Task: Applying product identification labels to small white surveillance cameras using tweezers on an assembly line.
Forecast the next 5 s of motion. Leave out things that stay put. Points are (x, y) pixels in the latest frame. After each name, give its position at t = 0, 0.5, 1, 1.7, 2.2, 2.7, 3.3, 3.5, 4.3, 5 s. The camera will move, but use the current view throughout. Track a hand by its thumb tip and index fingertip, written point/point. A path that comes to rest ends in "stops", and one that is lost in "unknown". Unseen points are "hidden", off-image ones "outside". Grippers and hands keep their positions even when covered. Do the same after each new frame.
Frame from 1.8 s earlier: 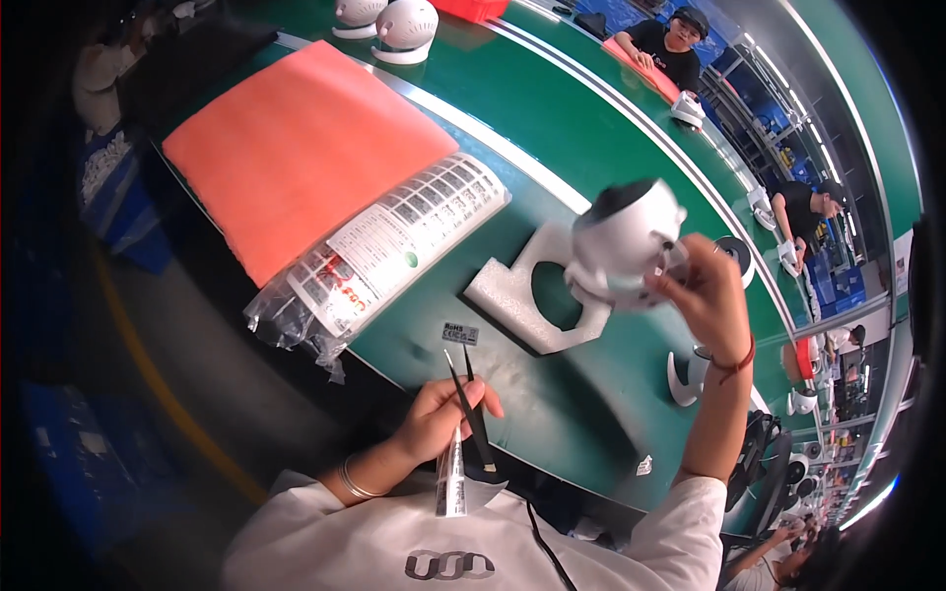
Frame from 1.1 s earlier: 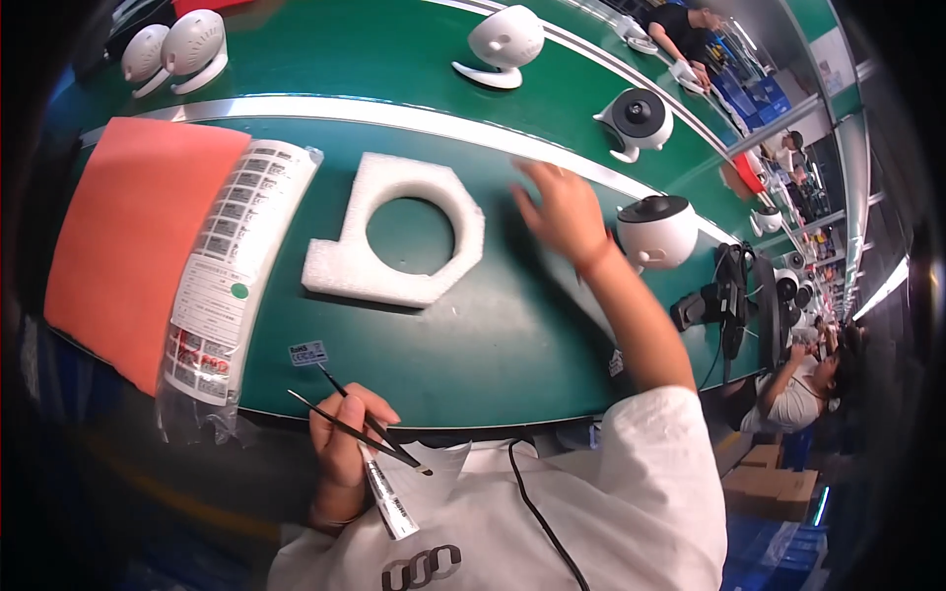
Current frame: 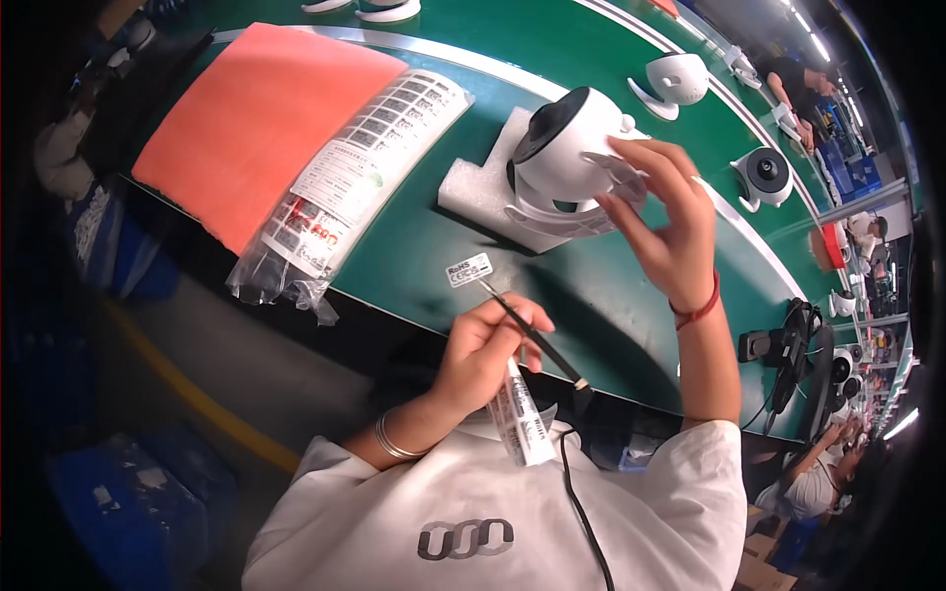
black tweezers: (535, 337) (567, 338) (588, 309) (562, 267) (569, 262) (579, 283) (570, 267) (570, 262) (579, 258) (574, 269)
small sheet of labels: (523, 417) (542, 431) (485, 371) (486, 319) (486, 319) (488, 318) (485, 318) (485, 319) (482, 320) (501, 328)
small RoHS label: (469, 270) (524, 276) (557, 261) (538, 229) (535, 231) (532, 235) (529, 236) (528, 235) (526, 237) (542, 245)
left hand: (519, 321)/(533, 320) (567, 330)/(582, 348) (513, 282)/(513, 257) (496, 223)/(496, 218) (495, 225)/(495, 218) (496, 227)/(496, 219) (493, 225)/(497, 219) (495, 224)/(498, 218) (493, 226)/(496, 219) (514, 243)/(515, 233)
right hand: (614, 202)/(617, 152) (575, 366)/(568, 366) (605, 346)/(597, 338) (584, 315)/(576, 300) (593, 298)/(588, 285) (605, 309)/(598, 292) (605, 303)/(593, 293) (604, 297)/(593, 288) (604, 280)/(598, 272) (592, 304)/(586, 290)

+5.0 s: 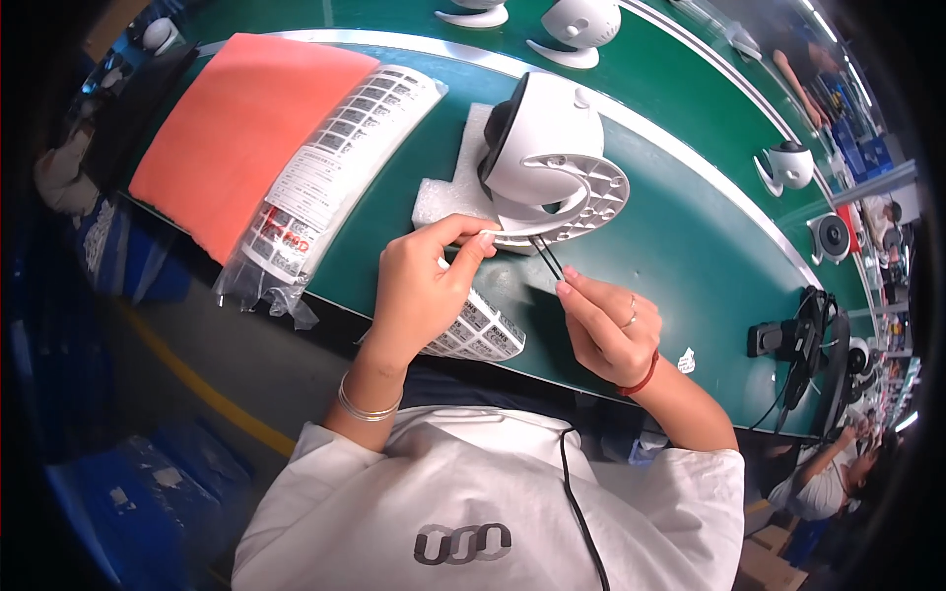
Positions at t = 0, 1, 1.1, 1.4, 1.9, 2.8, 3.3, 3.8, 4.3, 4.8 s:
white surveillance camera: (545, 151) (550, 156) (550, 156) (550, 156) (715, 142) (770, 146) stops
white surveillance camera: (579, 24) (579, 24) (579, 24) (579, 24) (579, 24) (702, 81) (558, 140) (552, 147) stops
black tweezers: (553, 263) (680, 324) (708, 325) (767, 282) (763, 225) (691, 207) (636, 197) (696, 315) (577, 367) (663, 344)
small sheet of labels: (476, 328) (461, 346) (462, 346) (471, 370) (473, 384) (498, 358) (496, 336) (492, 344) (499, 358) (511, 342)
left hand: (486, 238)/(489, 227) (473, 256)/(466, 227) (471, 258)/(465, 230) (483, 287)/(476, 256) (481, 302)/(473, 297) (487, 307)/(476, 312) (442, 257)/(465, 275) (424, 264)/(458, 283) (516, 344)/(509, 331) (503, 325)/(500, 309)
right hand: (576, 299)/(564, 286) (675, 339)/(706, 285) (718, 347)/(735, 287) (793, 232)/(783, 196) (719, 204)/(743, 202) (686, 120)/(696, 120) (606, 200)/(609, 168) (661, 282)/(645, 300) (544, 340)/(547, 339) (623, 359)/(637, 327)

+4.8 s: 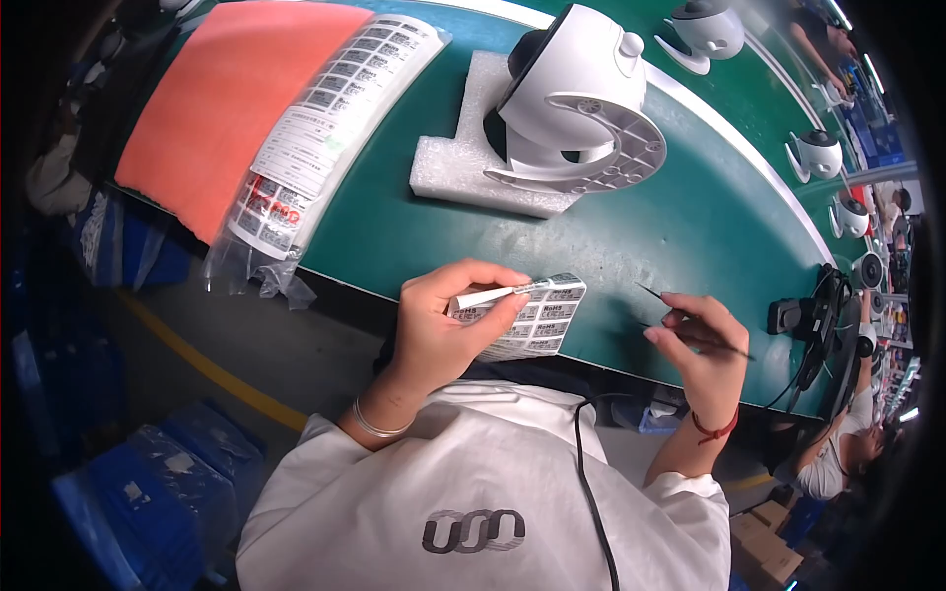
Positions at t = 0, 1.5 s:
black tweezers: (692, 322) (587, 253)
small sheet of labels: (529, 318) (502, 325)
left hand: (520, 298)/(518, 280) (493, 312)/(499, 263)
right hand: (649, 336)/(665, 302) (590, 254)/(579, 231)

